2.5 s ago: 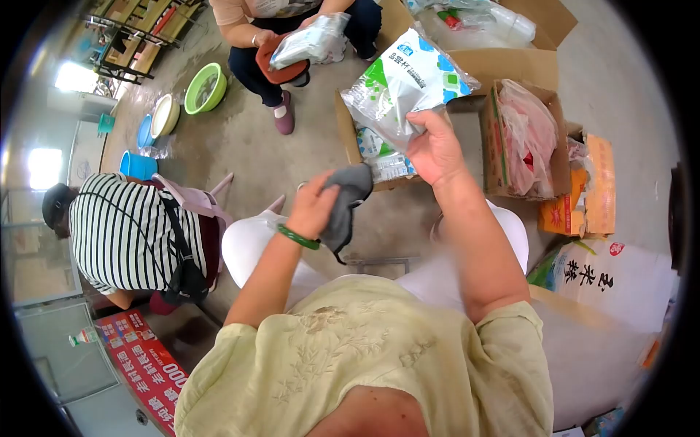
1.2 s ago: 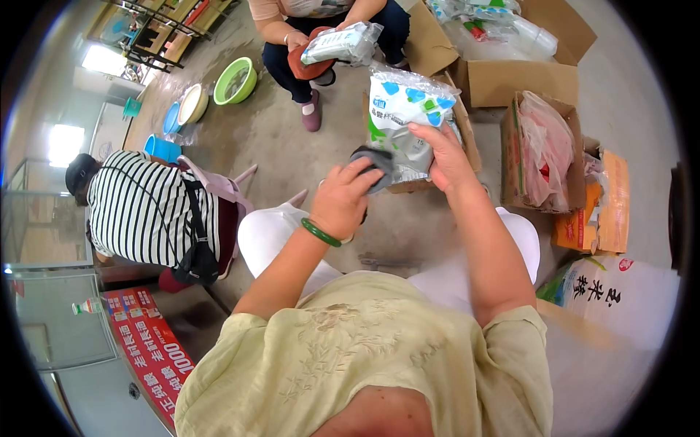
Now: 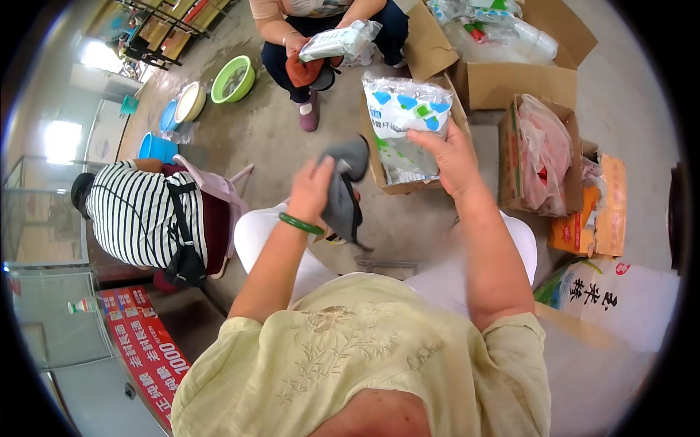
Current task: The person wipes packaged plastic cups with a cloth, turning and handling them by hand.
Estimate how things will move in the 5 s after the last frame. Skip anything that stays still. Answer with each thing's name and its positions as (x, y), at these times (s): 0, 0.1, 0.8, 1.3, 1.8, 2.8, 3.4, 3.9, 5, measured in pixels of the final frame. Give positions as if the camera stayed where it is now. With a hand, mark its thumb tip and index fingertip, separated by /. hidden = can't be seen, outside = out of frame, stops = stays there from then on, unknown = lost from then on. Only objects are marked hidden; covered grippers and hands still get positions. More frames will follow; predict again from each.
gray cleaning cloth: (345, 188) (327, 157) (328, 176) (341, 160) (358, 138) (422, 113) (428, 148) (347, 214) (414, 212)
blue-green pack of plastic cups: (407, 128) (402, 126) (404, 120) (394, 158) (405, 133) (432, 124) (403, 101) (453, 88) (451, 90)
left hand: (335, 164)/(343, 162) (318, 143)/(326, 136) (317, 155)/(318, 141) (355, 170)/(369, 129) (355, 177)/(364, 135) (398, 115)/(411, 75) (407, 187)/(420, 162) (350, 180)/(361, 157) (411, 197)/(419, 172)
right hand: (413, 133)/(414, 113) (406, 142)/(408, 121) (419, 149)/(418, 114) (417, 168)/(401, 137) (413, 146)/(419, 123) (437, 108)/(400, 105) (454, 108)/(424, 102) (486, 98)/(458, 80) (445, 112)/(445, 97)

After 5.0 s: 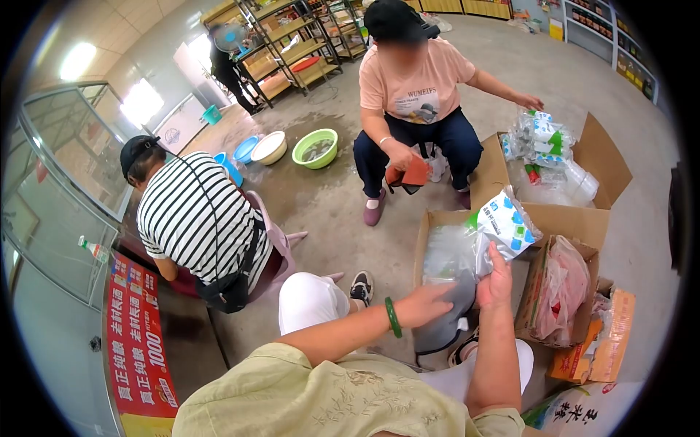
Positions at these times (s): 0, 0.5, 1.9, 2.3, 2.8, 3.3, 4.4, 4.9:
gray cleaning cloth: (446, 317) (373, 268) (412, 267) (412, 269) (418, 267) (420, 264) (418, 259) (403, 278)
blue-green pack of plastic cups: (501, 228) (492, 233) (582, 210) (551, 209) (536, 187) (568, 214) (571, 189) (571, 189)
left hand: (448, 304)/(459, 287) (368, 256)/(376, 243) (403, 267)/(410, 258) (403, 271)/(411, 261) (407, 271)/(416, 260) (409, 269)/(419, 259) (405, 265)/(418, 254) (390, 286)/(405, 275)
right hand: (492, 245)/(495, 233) (482, 250)/(483, 235) (576, 209)/(578, 212) (554, 211)/(556, 212) (530, 196)/(541, 189) (576, 212)/(576, 214) (529, 219)/(529, 219) (490, 236)/(489, 237)

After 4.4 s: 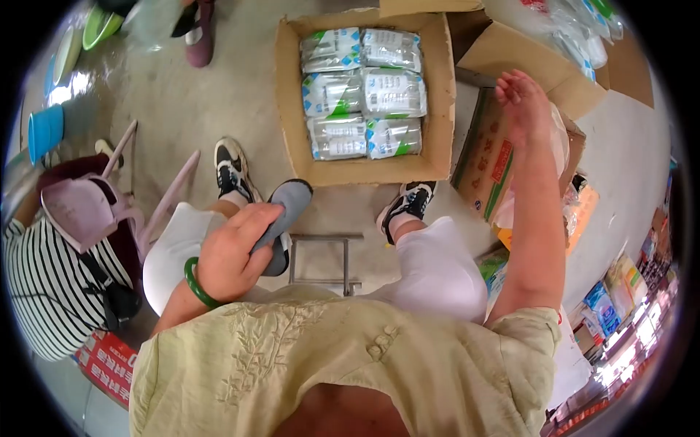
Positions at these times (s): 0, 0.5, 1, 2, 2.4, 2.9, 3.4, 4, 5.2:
gray cleaning cloth: (281, 219) (270, 271) (254, 248) (219, 300) (230, 359) outside (385, 411) (268, 331) (271, 341)
blue-green pack of plastic cups: (394, 93) (394, 93) (394, 93) (398, 171) (368, 245) (303, 302) (403, 296) (419, 362) (388, 349)
left hand: (262, 243)/(277, 210) (257, 290)/(270, 266) (243, 282)/(253, 254) (199, 299)/(211, 277) (188, 361)/(199, 339) outside (358, 389)/(374, 407) (244, 332)/(238, 305) (258, 344)/(250, 318)
right hand: (519, 78)/(515, 73) (434, 89)/(430, 86) (391, 110)/(385, 115) (395, 254)/(401, 185) (376, 309)/(369, 244) (334, 350)/(325, 300) (387, 333)/(383, 297) (431, 401)/(446, 363) (390, 395)/(397, 352)

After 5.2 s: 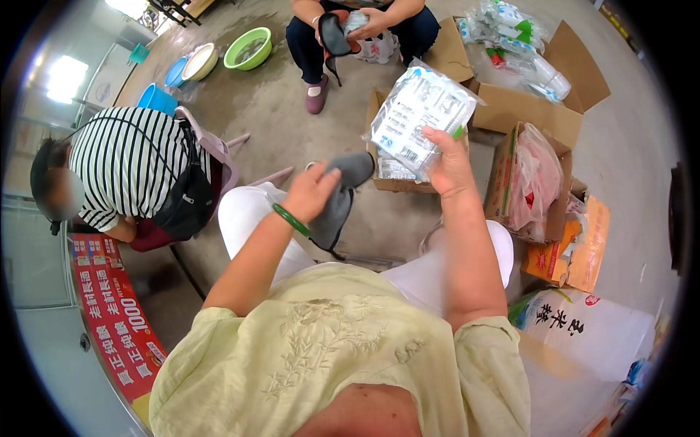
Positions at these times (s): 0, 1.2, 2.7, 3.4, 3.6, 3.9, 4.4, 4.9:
gray cleaning cloth: (339, 197) (314, 165) (406, 142) (338, 229) (332, 239) (335, 253) (312, 245) (295, 248)
blue-green pack of plastic cups: (422, 118) (407, 131) (407, 121) (412, 123) (368, 147) (345, 177) (333, 191) (319, 196)
left hand: (337, 174)/(337, 164) (297, 141)/(305, 127) (394, 182)/(421, 157) (344, 198)/(350, 185) (348, 195)/(355, 182) (349, 197)/(355, 186) (316, 208)/(329, 184) (293, 215)/(313, 187)
right hand: (427, 132)/(424, 107) (408, 147)/(411, 119) (445, 122)/(409, 116) (433, 129)/(423, 111) (375, 170)/(383, 135) (346, 216)/(343, 176) (373, 199)/(394, 181) (354, 194)/(354, 186)

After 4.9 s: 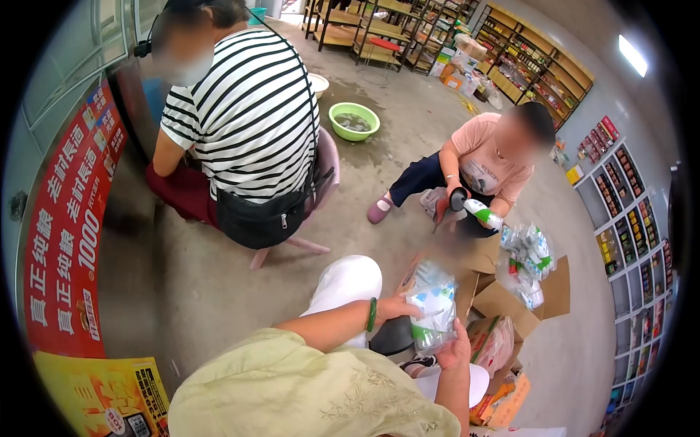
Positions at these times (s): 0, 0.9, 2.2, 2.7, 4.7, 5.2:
left hand: (423, 314)/(434, 302) (420, 293)/(429, 301) (421, 307)/(431, 300) (419, 310)/(429, 304) stops

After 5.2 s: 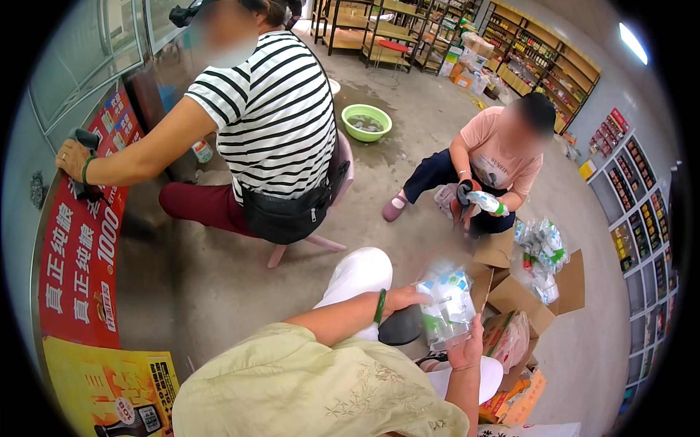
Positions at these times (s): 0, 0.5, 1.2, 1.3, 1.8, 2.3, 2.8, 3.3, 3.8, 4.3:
gray cleaning cloth: (400, 324) (402, 325) (400, 326) (402, 327) (401, 327) (400, 326) (403, 326) (405, 327) (417, 321) (441, 309)
blue-green pack of plastic cups: (445, 305) (448, 304) (445, 310) (445, 311) (446, 309) (447, 310) (447, 313) (449, 313) (452, 303) (468, 287)
right hand: (479, 314)/(461, 303) (479, 314)/(462, 303) (475, 317)/(458, 308) (476, 318)/(459, 308) (479, 317)/(460, 306) (478, 318)/(460, 306) (479, 319)/(460, 306) (479, 319)/(463, 308) (479, 304)/(464, 294) (489, 283)/(470, 278)

